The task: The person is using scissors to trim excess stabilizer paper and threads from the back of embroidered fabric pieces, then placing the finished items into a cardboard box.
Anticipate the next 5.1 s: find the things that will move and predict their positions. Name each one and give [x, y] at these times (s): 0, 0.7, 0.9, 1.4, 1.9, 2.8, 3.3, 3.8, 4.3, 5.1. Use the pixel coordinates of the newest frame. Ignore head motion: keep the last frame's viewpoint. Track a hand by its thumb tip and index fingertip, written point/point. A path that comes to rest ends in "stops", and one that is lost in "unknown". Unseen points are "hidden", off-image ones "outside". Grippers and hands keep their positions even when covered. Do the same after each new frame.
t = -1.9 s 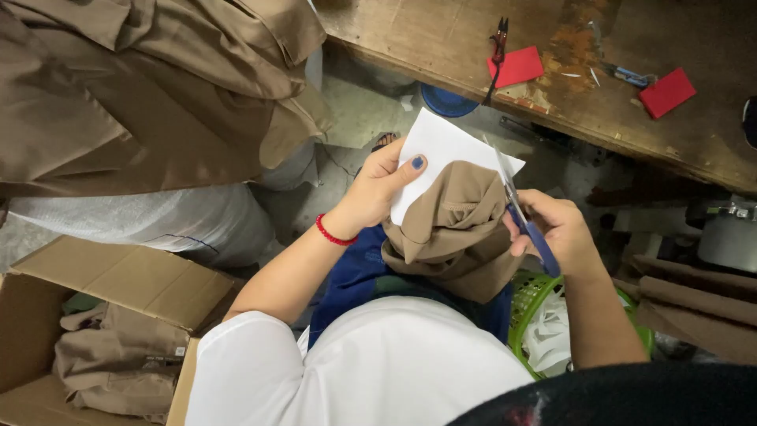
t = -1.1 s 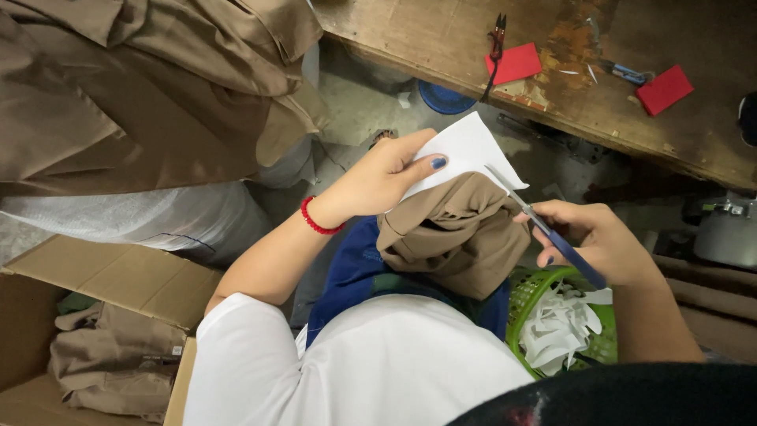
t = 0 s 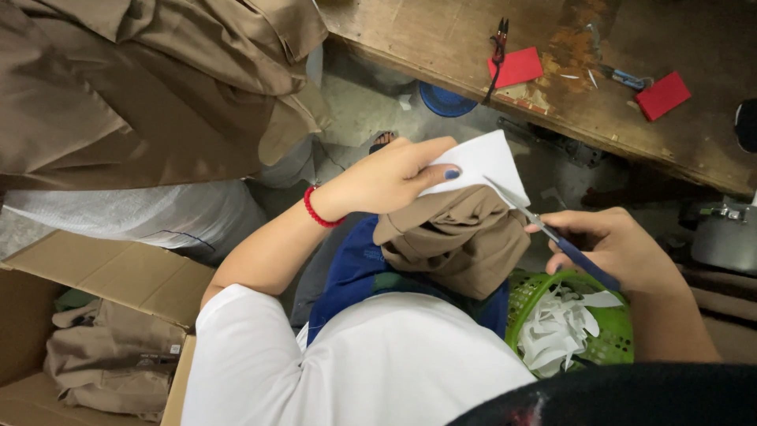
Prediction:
brown embroidered shirt: [455, 240] [462, 202] [465, 203] [462, 205] [461, 209] [464, 220] [466, 222] [482, 220] [469, 214] [463, 225]
blue-handled scissors: [551, 234] [517, 233] [535, 249] [531, 252] [526, 259] [522, 253] [524, 251] [531, 241] [513, 244] [517, 247]
white stabilizer paper sheet: [485, 163] [522, 127] [538, 135] [531, 139] [527, 152] [535, 170] [541, 179] [550, 178] [542, 178] [539, 178]
left hand: [453, 170]/[427, 174] [476, 159]/[477, 133] [477, 180]/[474, 140] [467, 179]/[468, 140] [462, 180]/[470, 152] [474, 198]/[484, 174] [476, 205]/[490, 180] [467, 204]/[499, 166] [444, 184]/[496, 165] [482, 185]/[507, 163]
right hand: [548, 272]/[530, 230] [488, 242]/[512, 218] [508, 270]/[510, 242] [507, 280]/[511, 254] [508, 281]/[505, 257] [499, 272]/[502, 253] [508, 270]/[534, 233] [505, 256]/[542, 230] [483, 257]/[498, 256] [494, 261]/[506, 256]

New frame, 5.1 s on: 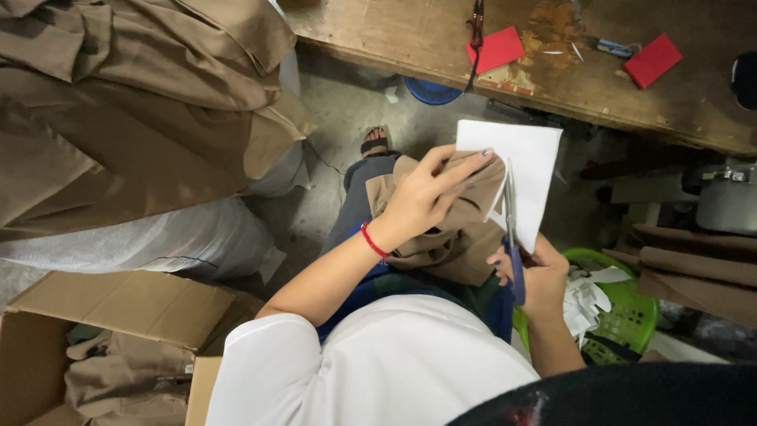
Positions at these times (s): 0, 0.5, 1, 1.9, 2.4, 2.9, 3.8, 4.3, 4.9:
brown embroidered shirt: [450, 225] [452, 223] [457, 227] [462, 223] [449, 229] [456, 227] [459, 229] [458, 230] [497, 219]
blue-handled scissors: [512, 237] [525, 238] [536, 255] [532, 260] [508, 239] [536, 260] [564, 306] [565, 313] [650, 316]
white stabilizer paper sheet: [523, 168] [532, 182] [528, 197] [536, 206] [538, 197] [543, 216] [537, 250] [534, 256] [596, 240]
left hand: [466, 181]/[487, 157] [457, 186]/[495, 186] [443, 185]/[488, 199] [471, 187]/[470, 153] [470, 209]/[474, 188] [441, 208]/[473, 216] [438, 237]/[504, 211] [434, 241]/[506, 221] [483, 216]/[529, 166]
right hand: [490, 254]/[502, 247] [504, 263]/[551, 202] [518, 281]/[556, 204] [510, 250]/[578, 206] [490, 257]/[540, 210] [542, 295]/[533, 252] [535, 314]/[549, 220] [532, 315]/[539, 222] [646, 264]/[629, 275]

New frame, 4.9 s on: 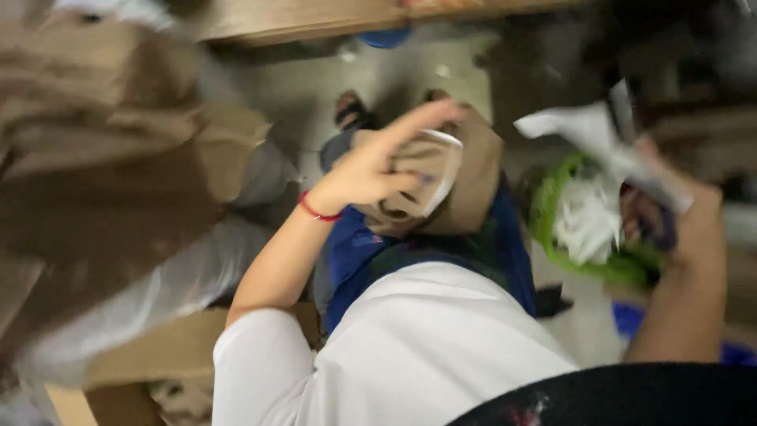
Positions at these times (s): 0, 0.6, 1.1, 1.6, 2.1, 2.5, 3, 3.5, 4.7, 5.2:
brown embroidered shirt: [438, 178] [472, 169] [409, 181] [397, 180] [402, 173] [405, 178] [387, 178] [394, 199] [385, 194] [380, 194]
blue-handled scissors: [656, 213] [536, 206] [461, 202] [450, 201] [451, 201] [528, 161] outside outside stops
white stabilizer paper sheet: [597, 136] [613, 212] [613, 212] hidden hidden hidden hidden hidden hidden hidden
left hand: [426, 177]/[449, 109] [425, 161]/[448, 108] [305, 147]/[327, 108] [301, 157]/[316, 128] [312, 150]/[313, 129] [309, 156]/[307, 126] [308, 139]/[303, 114] [314, 145]/[318, 124] [331, 148]/[334, 116] [302, 145]/[276, 115]
right hand: [642, 154]/[628, 171] [616, 276]/[640, 231] [465, 217]/[467, 194] [524, 196]/[506, 187] [466, 202]/[466, 190] [559, 166]/[539, 153] outside [380, 158]/[376, 129] [416, 133]/[385, 81] outside

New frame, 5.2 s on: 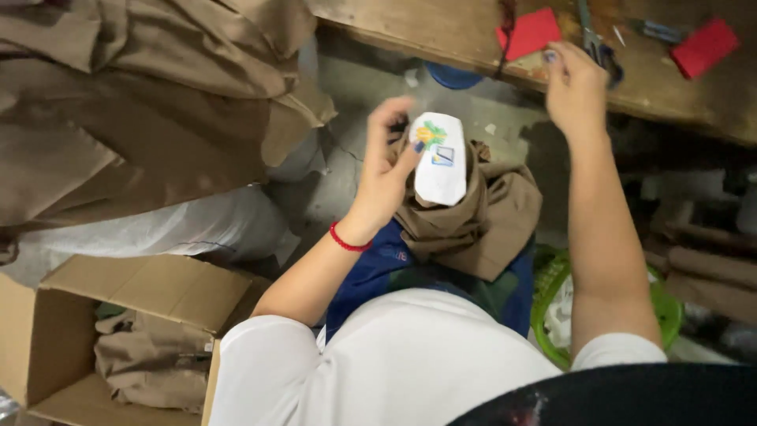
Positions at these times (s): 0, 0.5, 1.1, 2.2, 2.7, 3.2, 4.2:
brown embroidered shirt: [471, 213] [439, 201] [465, 224] [469, 255] [487, 256] [561, 262] [451, 225]
small dark thread snips: [507, 15] outside [467, 171] [564, 198] hidden hidden hidden
left hand: [419, 142]/[409, 106] [422, 165]/[425, 123] [449, 190]/[467, 151] [544, 237]/[602, 264] [483, 228]/[545, 218] [422, 219]/[429, 214] [299, 195]/[303, 198]
right hand: [554, 55]/[547, 45] [525, 21]/outside [487, 175]/[483, 157] [519, 215]/[509, 184] [544, 256]/[578, 215] unknown

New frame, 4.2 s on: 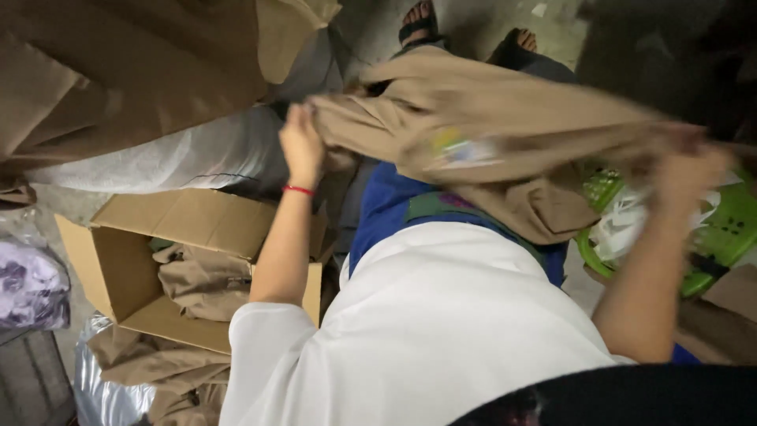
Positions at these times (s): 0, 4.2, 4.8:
brown embroidered shirt: [485, 136] [541, 63] [479, 139]
left hand: [310, 115]/[315, 119] [270, 110]/[254, 100] [323, 188]/[318, 182]
right hand: [649, 145]/[676, 139] [738, 206]/[719, 197] [586, 258]/[572, 250]

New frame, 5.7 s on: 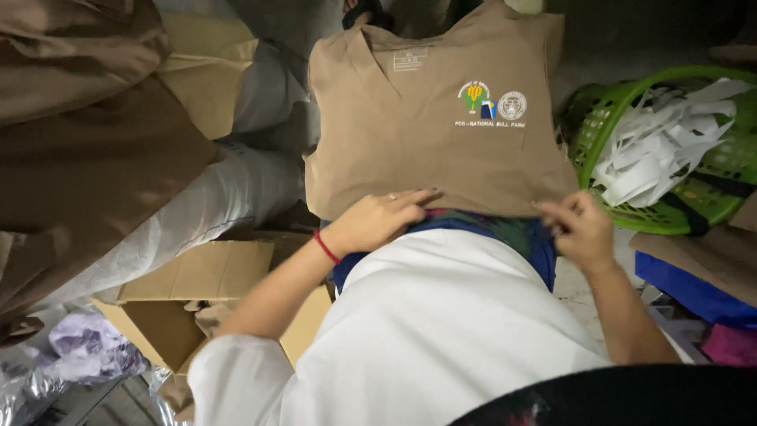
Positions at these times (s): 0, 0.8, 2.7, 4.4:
brown embroidered shirt: [435, 124] [415, 132] [229, 406] [246, 304]
small dark thread snips: [561, 225] hidden hidden [266, 235]
left hand: [422, 228]/[424, 218] [411, 171]/[414, 160] [241, 374]/[223, 378] [203, 303]/[202, 301]
right hand: [551, 218]/[542, 199] [586, 188]/[565, 183] unknown

